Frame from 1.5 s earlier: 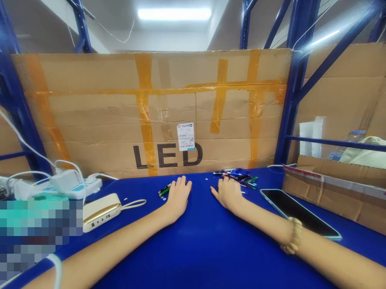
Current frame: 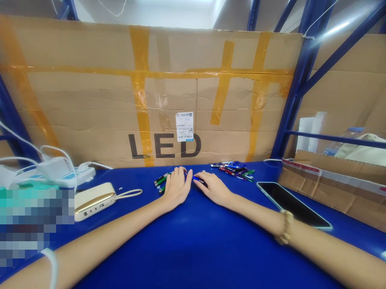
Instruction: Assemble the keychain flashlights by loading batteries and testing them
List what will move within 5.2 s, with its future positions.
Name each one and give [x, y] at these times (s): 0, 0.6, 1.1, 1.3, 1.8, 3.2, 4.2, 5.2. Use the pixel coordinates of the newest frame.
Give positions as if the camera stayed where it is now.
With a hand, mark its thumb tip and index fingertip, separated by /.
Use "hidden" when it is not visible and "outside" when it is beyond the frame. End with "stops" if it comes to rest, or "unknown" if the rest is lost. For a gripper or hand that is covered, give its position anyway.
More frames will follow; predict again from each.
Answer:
blue keychain flashlight: [199, 180] [197, 179] [196, 178] [195, 179] [190, 182] [192, 183] [192, 187] [196, 189]
left hand: [190, 170]/[188, 175] [192, 173]/[191, 182] [191, 171]/[190, 183] [188, 170]/[189, 182] [182, 167]/[187, 175] [183, 169]/[188, 178] [179, 166]/[185, 175] [181, 166]/[187, 177]
right hand: [195, 180]/[193, 179] [196, 181]/[191, 178] [196, 179]/[191, 178] [196, 180]/[190, 178] [195, 182]/[188, 181] [192, 184]/[188, 184] [191, 187]/[186, 187] [189, 194]/[190, 191]

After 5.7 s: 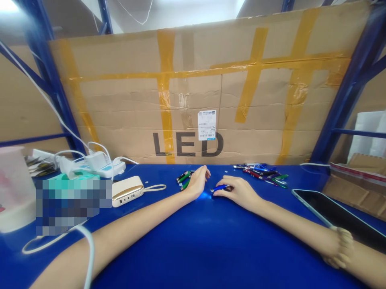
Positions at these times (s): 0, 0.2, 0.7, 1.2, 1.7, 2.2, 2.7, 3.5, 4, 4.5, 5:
left hand: [204, 166]/[209, 176] [205, 167]/[210, 177] [205, 166]/[210, 177] [205, 166]/[210, 177] [205, 166]/[210, 177] [205, 166]/[210, 177] [212, 172]/[213, 178] [202, 183]/[212, 180] [212, 185]/[219, 185] [217, 187]/[224, 188] [217, 187]/[224, 188]
right hand: [213, 192]/[215, 190] [215, 185]/[218, 187] [215, 185]/[216, 186] [215, 185]/[214, 185] [214, 188]/[216, 189] [215, 184]/[215, 187] [220, 178]/[213, 181] [228, 165]/[229, 177] [219, 173]/[236, 184] [217, 174]/[231, 185] [218, 174]/[231, 185]

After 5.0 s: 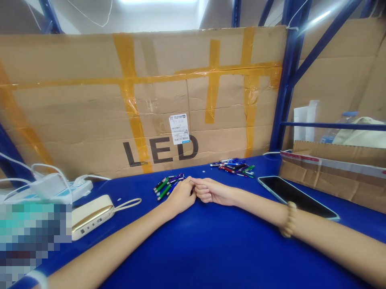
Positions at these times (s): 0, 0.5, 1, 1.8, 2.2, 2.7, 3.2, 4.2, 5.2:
left hand: [195, 190]/[201, 190] [194, 192]/[198, 192] [192, 191]/[197, 192] [194, 191]/[196, 193] [194, 192]/[197, 192] [194, 192]/[197, 192] [194, 192]/[196, 194] [190, 188]/[192, 190] [190, 188]/[192, 190]
right hand: [191, 178]/[205, 186] [192, 177]/[205, 187] [199, 182]/[204, 186] [203, 184]/[205, 186] [203, 187]/[204, 186] [198, 187]/[202, 187] [197, 188]/[200, 188] [207, 180]/[214, 167] [206, 180]/[213, 172]

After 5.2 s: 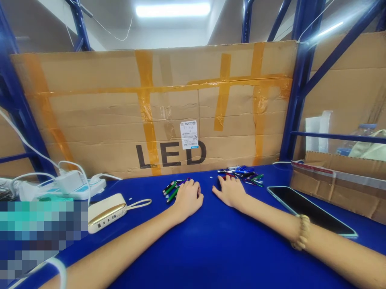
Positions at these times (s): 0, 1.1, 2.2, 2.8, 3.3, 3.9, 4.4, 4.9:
left hand: [198, 193]/[200, 194] [198, 193]/[200, 186] [198, 177]/[201, 186] [196, 178]/[197, 187] unknown
right hand: [214, 185]/[220, 179] [210, 188]/[205, 188] [202, 188]/[195, 184] [203, 184]/[198, 184] [202, 187]/[197, 185] [200, 190]/[198, 189] [200, 192]/[198, 192] [200, 193]/[196, 189]

